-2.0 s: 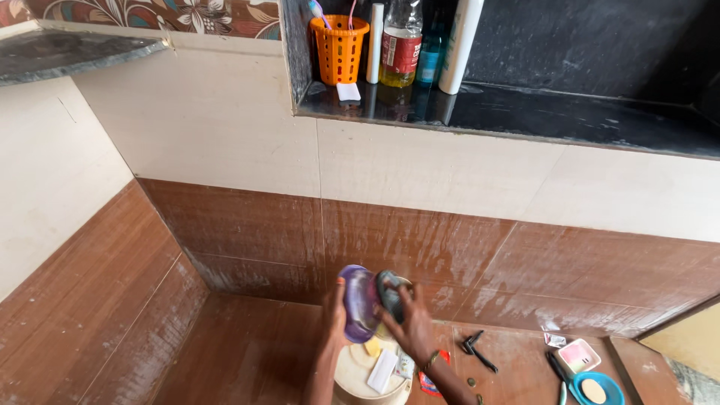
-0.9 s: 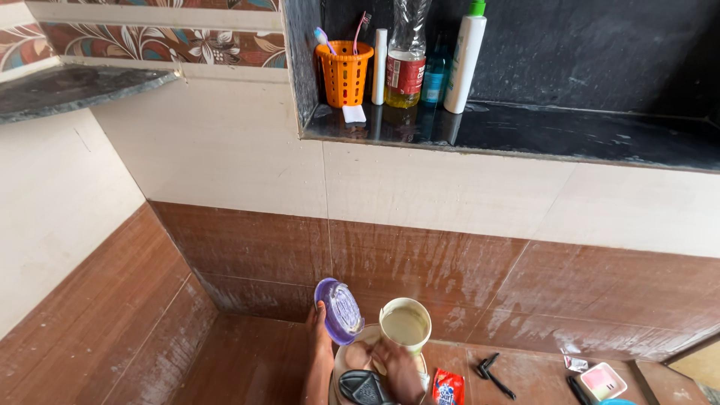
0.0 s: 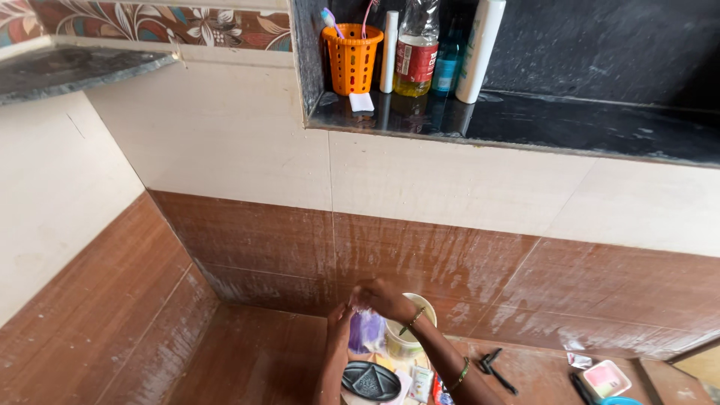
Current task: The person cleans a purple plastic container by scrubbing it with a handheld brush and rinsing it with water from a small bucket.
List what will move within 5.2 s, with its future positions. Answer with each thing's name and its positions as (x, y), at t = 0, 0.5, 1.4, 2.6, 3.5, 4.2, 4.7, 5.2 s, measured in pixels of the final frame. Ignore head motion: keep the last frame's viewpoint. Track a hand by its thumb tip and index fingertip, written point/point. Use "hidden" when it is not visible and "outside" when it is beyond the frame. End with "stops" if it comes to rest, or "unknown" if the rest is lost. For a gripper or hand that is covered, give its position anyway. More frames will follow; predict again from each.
purple oval plastic container: (367, 331) (363, 324) (356, 331) (361, 326) (331, 321) (344, 314) (348, 303) (354, 304)
black scrub brush with pink bristles: (370, 380) (370, 380) (370, 380) (370, 380) (400, 386) (370, 353) (373, 334) (379, 336)
left hand: (351, 300)/(362, 308) (337, 307)/(345, 305) (339, 313)/(349, 314) (372, 341)/(375, 334) (293, 315)/(310, 311) (322, 303)/(329, 298) (330, 295)/(341, 296) (333, 293)/(347, 295)
right hand: (358, 291)/(360, 297) (399, 322)/(408, 334) (403, 326)/(406, 335) (355, 299)/(361, 308) outside/(388, 359) (363, 366)/(371, 325) (375, 353)/(378, 312) (379, 363)/(375, 319)

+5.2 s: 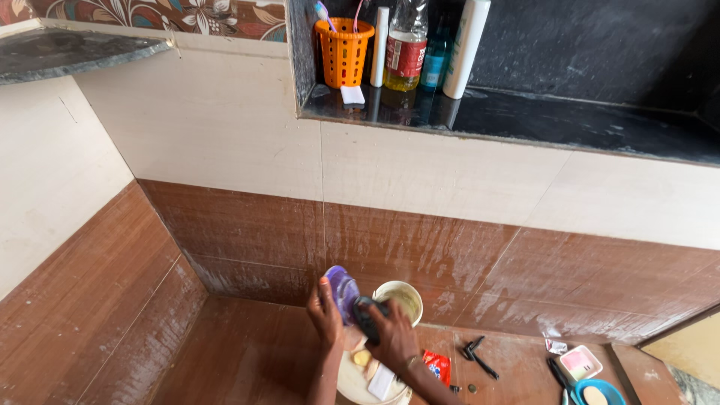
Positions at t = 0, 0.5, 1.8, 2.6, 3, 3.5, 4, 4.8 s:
purple oval plastic container: (343, 292) (347, 293) (350, 296) (332, 291) (344, 293) (352, 295) (358, 295) (371, 299)
black scrub brush with pink bristles: (368, 318) (369, 329) (376, 321) (380, 377) stops
left hand: (323, 282)/(335, 284) (324, 281)/(337, 282) (332, 285)/(342, 287) (313, 283)/(321, 283) (322, 287)/(335, 292) (331, 289)/(344, 300) (340, 292)/(350, 308) (345, 294)/(355, 296)
right hand: (368, 348)/(363, 306) (373, 353)/(367, 308) (370, 351)/(368, 303) (364, 346)/(378, 319) (359, 325)/(368, 307) (357, 326)/(369, 303) (363, 321)/(379, 299) (397, 288)/(386, 289)

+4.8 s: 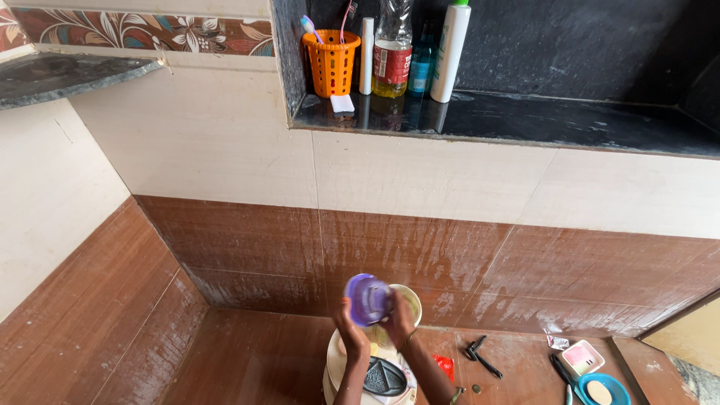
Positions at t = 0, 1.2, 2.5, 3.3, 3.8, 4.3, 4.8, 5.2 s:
purple oval plastic container: (367, 300) (379, 305) (349, 312) (344, 325) (348, 339) (305, 317) (327, 295) (337, 285)
black scrub brush with pink bristles: (382, 377) (382, 377) (382, 377) (382, 377) (382, 377) (368, 352) (383, 381) (355, 320)
left hand: (340, 296)/(351, 298) (383, 298)/(377, 300) (344, 299)/(342, 305) (339, 308)/(335, 314) (343, 317)/(340, 310) (300, 315)/(301, 312) (310, 304)/(312, 297) (319, 296)/(327, 293)
right hand: (392, 289)/(381, 290) (398, 281)/(387, 262) (387, 309)/(388, 306) (385, 305)/(388, 308) (346, 314)/(343, 316) (368, 376)/(371, 341) (382, 400)/(379, 363) (356, 336)/(368, 299)

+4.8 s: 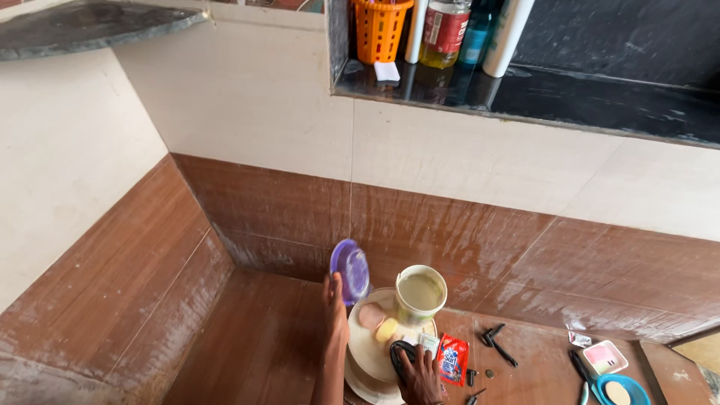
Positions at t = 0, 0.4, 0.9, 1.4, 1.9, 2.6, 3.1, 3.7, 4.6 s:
purple oval plastic container: (351, 272) (363, 264) (363, 265) (379, 264) (373, 250) (375, 258) (389, 261) (379, 261) (375, 265)
black scrub brush with pink bristles: (404, 361) (389, 301) (378, 305) (404, 293) (410, 286) (398, 296) (414, 279) (405, 282) (398, 296)
left hand: (335, 279)/(337, 272) (344, 272)/(352, 270) (344, 271)/(353, 272) (369, 278)/(377, 281) (361, 266)/(355, 263) (362, 270)/(370, 268) (379, 275)/(384, 278) (367, 271)/(374, 275) (360, 274)/(368, 271)
right hand: (398, 378)/(398, 342) (381, 315)/(394, 280) (374, 315)/(392, 280) (398, 310)/(408, 276) (400, 301)/(413, 269) (390, 311)/(413, 269) (404, 297)/(422, 267) (397, 305)/(406, 269) (384, 316)/(396, 281)

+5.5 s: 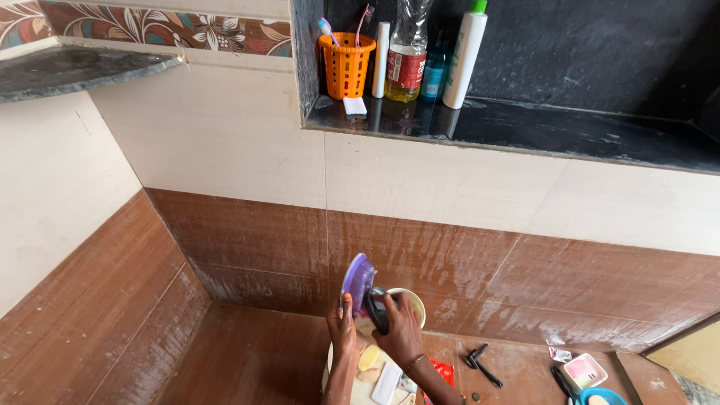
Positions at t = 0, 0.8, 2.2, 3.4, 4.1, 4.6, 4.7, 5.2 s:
purple oval plastic container: (359, 285) (365, 279) (343, 282) (362, 319) (368, 329) stops
black scrub brush with pink bristles: (378, 311) (387, 303) (389, 392) (377, 331) (389, 322) (388, 323) (385, 327) (392, 318)
left hand: (346, 297)/(355, 295) (351, 294)/(356, 290) (321, 299)/(330, 284) (348, 294)/(357, 299) (359, 302)/(363, 316) (360, 307)/(362, 320) (361, 306)/(363, 320) (353, 306)/(355, 322)
right hand: (374, 334)/(385, 295) (382, 326)/(390, 292) (382, 398)/(379, 368) (376, 347)/(371, 313) (379, 343)/(383, 311) stops

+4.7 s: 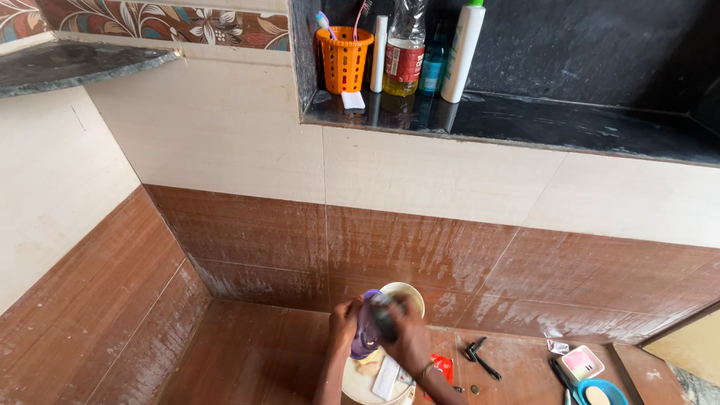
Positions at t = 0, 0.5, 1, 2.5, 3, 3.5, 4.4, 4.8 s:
purple oval plastic container: (366, 325) (365, 323) (354, 313) (368, 286) (364, 324) (347, 335) (345, 332) (355, 331)
black scrub brush with pink bristles: (384, 316) (391, 308) (380, 327) (386, 319) (414, 316) (366, 377) (358, 382) (358, 382)
left hand: (360, 298)/(363, 312) (352, 299)/(354, 314) (335, 295)/(343, 298) (351, 290)/(359, 292) (351, 294)/(348, 305) (328, 308)/(333, 319) (334, 306)/(340, 313) (330, 292)/(349, 304)
right hand: (377, 338)/(380, 307) (380, 336)/(381, 307) (378, 341)/(384, 305) (374, 334)/(383, 304) (403, 316)/(419, 287) (352, 403)/(365, 354) (382, 356)/(388, 316) (360, 362)/(391, 300)

